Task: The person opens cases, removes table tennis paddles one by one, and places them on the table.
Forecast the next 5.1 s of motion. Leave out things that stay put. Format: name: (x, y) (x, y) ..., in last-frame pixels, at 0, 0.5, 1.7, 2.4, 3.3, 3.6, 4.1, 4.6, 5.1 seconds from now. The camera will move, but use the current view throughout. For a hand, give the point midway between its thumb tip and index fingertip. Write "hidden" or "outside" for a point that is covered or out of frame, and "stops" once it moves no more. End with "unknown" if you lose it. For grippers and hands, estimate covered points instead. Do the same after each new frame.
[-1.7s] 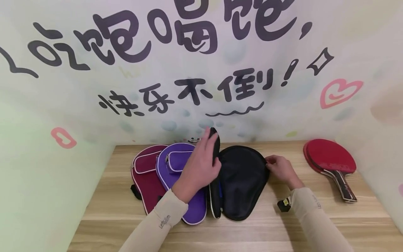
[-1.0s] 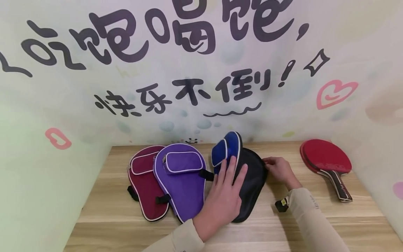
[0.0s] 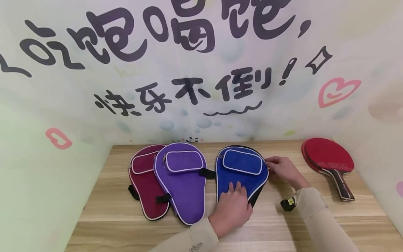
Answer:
purple paddle case: (183, 180) (183, 180) (183, 180) (184, 181) (185, 181) (186, 181) (191, 179) (225, 180) (241, 184)
left hand: (246, 195) (248, 199) (182, 142) (177, 145) (177, 146) (180, 146) (186, 147) (219, 157) (234, 165)
right hand: (263, 162) (263, 163) (218, 135) (194, 143) (190, 145) (192, 145) (195, 141) (227, 141) (242, 147)

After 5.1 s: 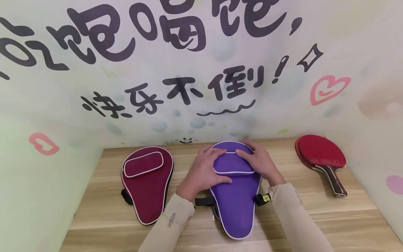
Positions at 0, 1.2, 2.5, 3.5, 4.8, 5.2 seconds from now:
left hand: (229, 165) (238, 177) (251, 210) stops
right hand: (237, 146) (242, 150) (224, 145) (202, 163) (210, 151) (221, 143)

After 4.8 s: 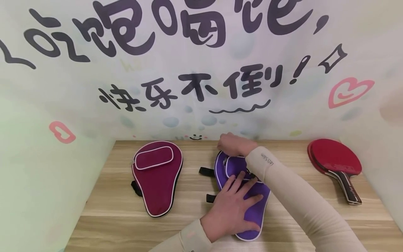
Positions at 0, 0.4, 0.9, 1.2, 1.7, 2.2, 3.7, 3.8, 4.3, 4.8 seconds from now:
right hand: (221, 149) (232, 142) (241, 142) (247, 144) (251, 145) (254, 145) (273, 192) (273, 198) (264, 225) (251, 240)

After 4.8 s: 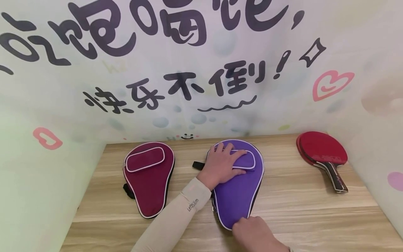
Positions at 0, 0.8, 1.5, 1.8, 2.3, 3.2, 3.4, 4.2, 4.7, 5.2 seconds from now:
purple paddle case: (237, 183) (237, 183) (236, 183) (236, 183) (236, 183) (221, 181) (218, 182) (209, 181) stops
left hand: (246, 161) (246, 161) (244, 161) (245, 160) (244, 160) (207, 149) (199, 148) (172, 148) (167, 162) (181, 167)
right hand: (242, 235) (215, 223) (240, 178) (264, 152) (258, 162) (258, 167) stops

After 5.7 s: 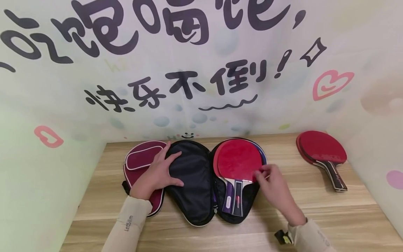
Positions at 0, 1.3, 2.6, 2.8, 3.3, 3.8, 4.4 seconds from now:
red paddle with black handle: (239, 167) (242, 168) (285, 148) (285, 152) stops
right hand: (258, 169) (242, 195) (290, 168) (290, 171) (289, 173) stops

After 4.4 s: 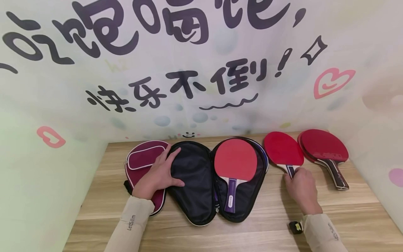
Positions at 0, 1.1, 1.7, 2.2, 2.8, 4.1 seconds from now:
light red paddle with purple handle: (236, 166) (236, 166) (233, 166) (234, 166) (244, 154) (289, 153)
right hand: (290, 175) (258, 169) (232, 190) (234, 193) (257, 176) (293, 175)

